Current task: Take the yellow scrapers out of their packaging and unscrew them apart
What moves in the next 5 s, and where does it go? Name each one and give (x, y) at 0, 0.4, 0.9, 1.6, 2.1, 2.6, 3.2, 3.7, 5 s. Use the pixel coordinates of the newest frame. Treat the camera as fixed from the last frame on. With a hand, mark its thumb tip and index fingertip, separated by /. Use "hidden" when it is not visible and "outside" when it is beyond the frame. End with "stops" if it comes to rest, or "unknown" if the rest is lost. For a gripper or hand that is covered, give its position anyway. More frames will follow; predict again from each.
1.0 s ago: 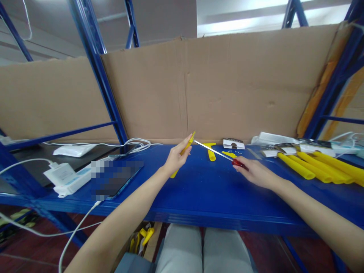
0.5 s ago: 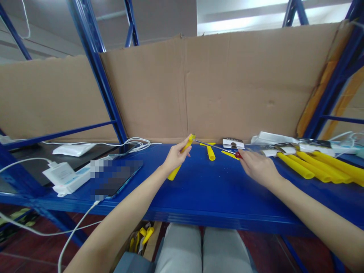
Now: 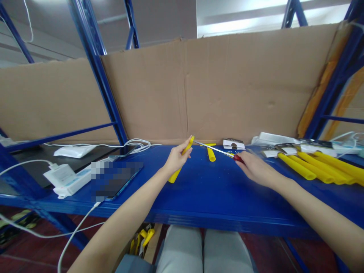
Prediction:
red-handled screwdriver: (225, 154) (226, 150) (226, 146) (224, 147) (225, 149) (223, 151) stops
right hand: (236, 160)/(237, 161) (241, 157)/(238, 155) (240, 150)/(238, 149) (239, 153)/(239, 156) (236, 154)/(236, 155) (235, 155)/(234, 155) (234, 158)/(234, 158) stops

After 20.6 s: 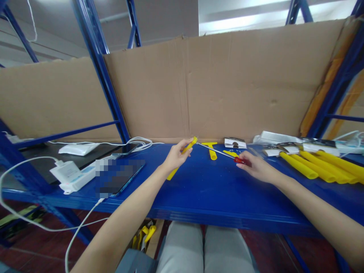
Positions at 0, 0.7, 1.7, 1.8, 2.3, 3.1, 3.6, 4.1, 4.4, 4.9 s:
yellow plastic scraper: (183, 157) (183, 157) (184, 160) (186, 161) (193, 165) (194, 165) (195, 165) (194, 165) (193, 166) (191, 169)
red-handled screwdriver: (226, 155) (227, 155) (229, 149) (230, 144) (220, 141) (218, 144) stops
left hand: (194, 148)/(194, 141) (195, 149)/(194, 141) (198, 149)/(192, 144) (200, 150)/(193, 146) (208, 157)/(205, 152) (206, 158)/(209, 151) (206, 158)/(211, 151) (206, 159)/(210, 151) (206, 159)/(209, 153) (210, 158)/(204, 153)
right hand: (236, 163)/(238, 162) (235, 162)/(238, 162) (235, 161)/(238, 161) (231, 157)/(234, 159) (206, 148)/(213, 151) (210, 152)/(212, 153) (211, 152)/(216, 152) (211, 153)/(213, 152) (212, 153)/(217, 152) (206, 152)/(214, 154)

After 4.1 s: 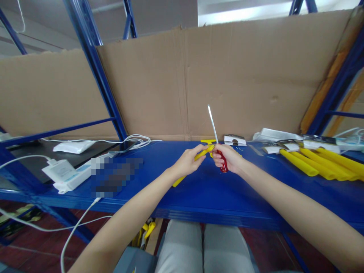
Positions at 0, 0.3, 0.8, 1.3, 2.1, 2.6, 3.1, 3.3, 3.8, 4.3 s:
yellow plastic scraper: (193, 163) (193, 163) (190, 167) (191, 168) (182, 165) (182, 165) (182, 165) (182, 165) (183, 165) (187, 164)
red-handled screwdriver: (218, 143) (218, 142) (218, 141) (215, 142) (234, 136) (238, 139) (238, 140) (241, 138) (245, 158) (248, 162)
left hand: (205, 157)/(210, 148) (206, 157)/(208, 150) (210, 156)/(203, 151) (211, 161)/(205, 156) (195, 153)/(192, 148) (194, 153)/(192, 149) (194, 154)/(193, 149) (195, 153)/(193, 149) (199, 154)/(194, 148) (199, 152)/(197, 149)
right hand: (211, 150)/(213, 150) (211, 150)/(217, 150) (206, 150)/(214, 152) (208, 156)/(213, 154) (230, 146)/(235, 149) (241, 147)/(242, 149) (241, 147)/(244, 151) (242, 144)/(244, 149) (259, 164)/(258, 164) (265, 168)/(260, 167)

